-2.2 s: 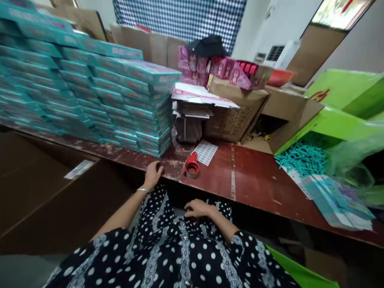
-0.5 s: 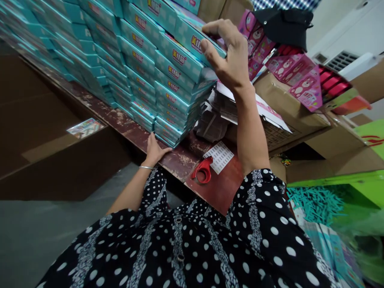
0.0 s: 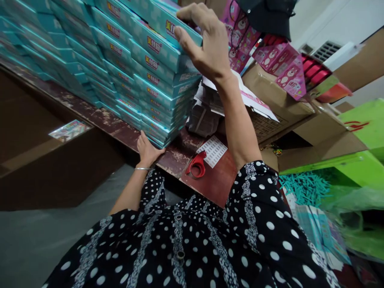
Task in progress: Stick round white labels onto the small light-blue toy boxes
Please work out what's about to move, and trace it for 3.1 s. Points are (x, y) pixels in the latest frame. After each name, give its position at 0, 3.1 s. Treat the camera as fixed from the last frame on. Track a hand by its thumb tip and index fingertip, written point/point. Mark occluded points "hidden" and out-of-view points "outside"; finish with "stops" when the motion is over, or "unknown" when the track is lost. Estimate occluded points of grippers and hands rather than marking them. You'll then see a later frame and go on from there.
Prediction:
left hand: (165, 149)/(141, 131) (155, 177)/(155, 182)

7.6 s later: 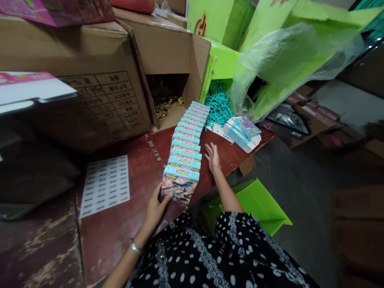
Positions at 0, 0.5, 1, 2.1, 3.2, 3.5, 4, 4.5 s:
white label sheet: (106, 185) (106, 185) (106, 185) (126, 222) (94, 255) (99, 261) (108, 258) (108, 257)
row of small light-blue toy boxes: (188, 142) (187, 149) (186, 149) (175, 154) stops
small light-blue toy box: (179, 186) (177, 190) (178, 190) (155, 219) (152, 210) stops
left hand: (171, 192)/(166, 182) (167, 194)/(160, 180) (183, 204)/(162, 183) (135, 256)/(135, 233) outside/(40, 243) (56, 270)/(47, 240) (65, 266)/(54, 237) (69, 268)/(58, 238)

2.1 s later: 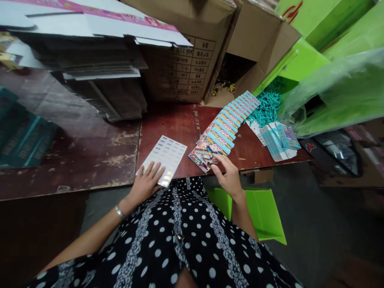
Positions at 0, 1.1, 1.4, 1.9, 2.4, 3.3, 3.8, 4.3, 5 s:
white label sheet: (163, 159) (156, 160) (159, 164) (164, 166) (165, 165) (164, 164) (165, 165) (165, 165) (167, 171)
left hand: (161, 184)/(165, 170) (128, 152)/(130, 138) (141, 154)/(134, 139) (145, 155)/(137, 139) (145, 158)/(138, 141) (147, 161)/(135, 136) (148, 161)/(146, 152) (145, 159)/(144, 155) (143, 159)/(141, 159)
right hand: (212, 165)/(210, 155) (170, 164)/(171, 156) (176, 166)/(180, 157) (189, 159)/(196, 159) (191, 158)/(198, 158) (195, 160)/(198, 148) (192, 163)/(194, 156) (193, 164)/(193, 162) (197, 160)/(199, 163)

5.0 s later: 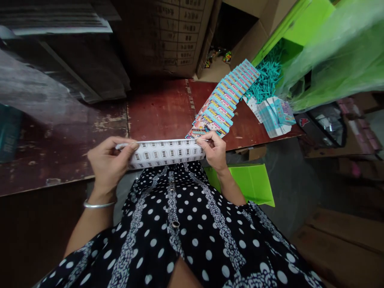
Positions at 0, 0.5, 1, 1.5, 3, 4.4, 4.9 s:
white label sheet: (166, 153) (174, 149) (179, 147) (173, 158) (174, 147) stops
left hand: (137, 142)/(134, 142) (147, 140)/(142, 140) (176, 146)/(173, 140) (179, 147)/(172, 152) (153, 143)/(148, 144) (168, 147)/(162, 146) (170, 146)/(170, 146)
right hand: (197, 139)/(199, 143) (201, 139)/(206, 142) (190, 142)/(190, 143) (190, 141)/(195, 149) (200, 144)/(205, 147) (178, 139)/(178, 143) (173, 143)/(175, 145)

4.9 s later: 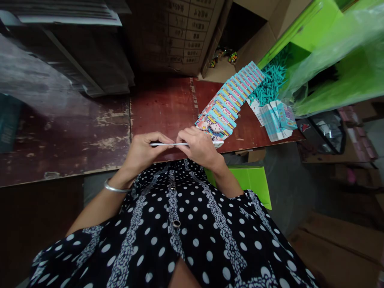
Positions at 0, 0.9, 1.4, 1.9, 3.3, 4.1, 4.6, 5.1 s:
left hand: (173, 145)/(173, 146) (163, 141)/(159, 141) (159, 138)/(156, 140) (167, 143)/(164, 141) (153, 134)/(149, 130) (152, 132)/(146, 127) (160, 132)/(155, 129) (169, 133)/(164, 130)
right hand: (176, 142)/(178, 145) (177, 141)/(181, 144) (176, 141)/(180, 144) (184, 143)/(188, 145) (202, 134)/(206, 138) (202, 138)/(203, 137) (219, 132)/(216, 136) (220, 120)/(220, 124)

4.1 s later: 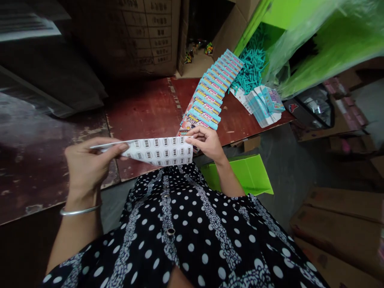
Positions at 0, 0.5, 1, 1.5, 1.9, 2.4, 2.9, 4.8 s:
white label sheet: (155, 150) (161, 149) (168, 149) (165, 153) (165, 153) (167, 154) (167, 157) hidden
small light-blue toy box: (196, 125) (196, 125) (196, 125) (196, 125) (196, 125) (199, 127) (198, 130) (193, 133)
left hand: (129, 144)/(122, 140) (140, 142)/(135, 139) (151, 141)/(146, 139) (147, 145)/(144, 142) (147, 146)/(143, 144) (151, 147)/(146, 145) (153, 151)/(146, 148) unknown
right hand: (184, 140)/(186, 138) (201, 130)/(200, 135) (203, 117)/(203, 121) (220, 123)/(237, 106) (208, 135)/(229, 123) (206, 135)/(224, 118) (202, 141)/(217, 127) (194, 147)/(214, 130)

